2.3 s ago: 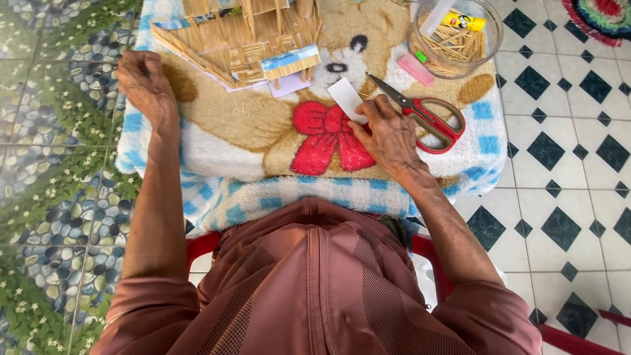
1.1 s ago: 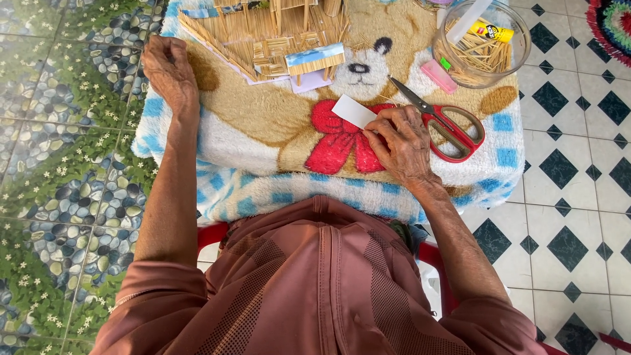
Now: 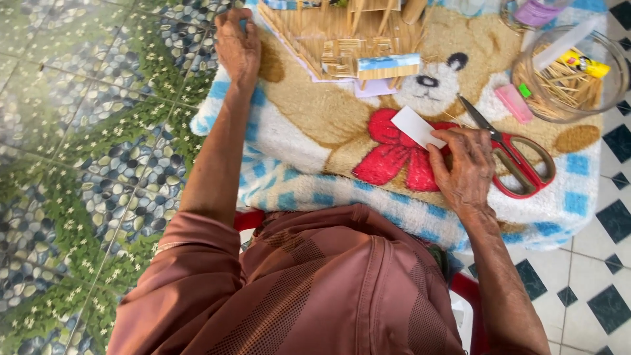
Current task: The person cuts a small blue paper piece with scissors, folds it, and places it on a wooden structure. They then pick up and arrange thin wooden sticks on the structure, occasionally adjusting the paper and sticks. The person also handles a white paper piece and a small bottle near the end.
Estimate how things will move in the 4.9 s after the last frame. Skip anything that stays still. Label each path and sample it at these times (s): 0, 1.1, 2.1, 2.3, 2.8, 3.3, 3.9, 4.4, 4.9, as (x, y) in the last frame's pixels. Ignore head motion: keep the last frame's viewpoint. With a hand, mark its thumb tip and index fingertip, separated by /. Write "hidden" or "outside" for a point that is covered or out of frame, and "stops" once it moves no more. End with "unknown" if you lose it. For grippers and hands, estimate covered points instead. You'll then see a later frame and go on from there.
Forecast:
white paper piece: (418, 128) (402, 126) stops
red-handled scissors: (508, 151) (508, 151) (508, 151) (508, 151) (508, 151) (508, 151) (523, 156) (540, 152) (541, 155)
wooden stick model house: (345, 39) (345, 39) (347, 33) (348, 34) (342, 37) (339, 28) stops
left hand: (248, 26)/(249, 15) (242, 22)/(252, 7) (242, 24)/(250, 12) (240, 22)/(249, 15) (240, 33)/(248, 16) (236, 24)/(246, 14) (232, 22)/(242, 15) (235, 22)/(243, 16) (233, 15)/(239, 17)
right hand: (433, 140)/(436, 133) (408, 109)/(390, 94) (414, 111)/(394, 92) (414, 111)/(396, 90) (434, 105)/(429, 91) (535, 156)/(538, 154) (530, 182)/(544, 171) (544, 168)/(564, 156) (462, 135)/(477, 132)

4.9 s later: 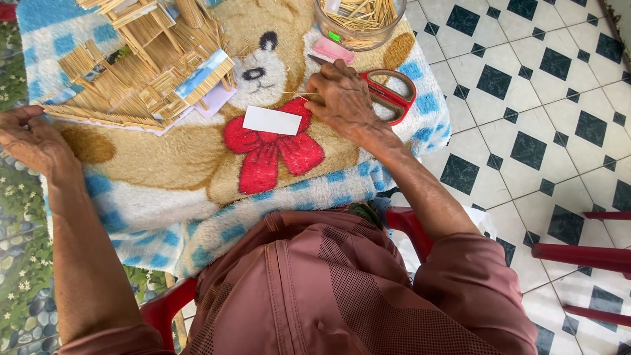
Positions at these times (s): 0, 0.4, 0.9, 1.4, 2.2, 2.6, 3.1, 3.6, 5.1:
left hand: (22, 119)/(30, 116) (31, 123)/(32, 117) (28, 121)/(29, 118) (27, 130)/(30, 118) (17, 125)/(26, 127) (20, 122)/(24, 128) (21, 122)/(19, 122) (14, 122)/(25, 117) (2, 131)/(17, 115)
right hand: (307, 104)/(317, 95) (332, 62)/(329, 69) outside (302, 90)/(303, 90) (299, 94)/(297, 88) (300, 91)/(298, 87) (301, 92)/(300, 88) outside unknown

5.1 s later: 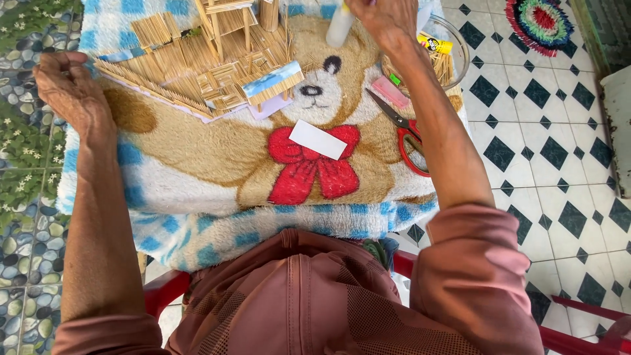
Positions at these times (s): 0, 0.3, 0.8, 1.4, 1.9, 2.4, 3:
small translucent glue bottle: hidden (349, 84) (367, 138) (357, 150) (354, 149) stops
yellow bottle cap: hidden (360, 58) (375, 114) (464, 47) (443, 62) (427, 73) (427, 73)
translucent white plastic tube: (426, 34) (426, 34) (426, 34) (426, 34) hidden hidden (368, 38)
left hand: (61, 73)/(80, 61) (39, 63)/(51, 63) (381, 154)/(366, 111) (368, 162)/(359, 133) (363, 160)/(354, 135) (360, 161)/(351, 135) (361, 159)/(349, 133)

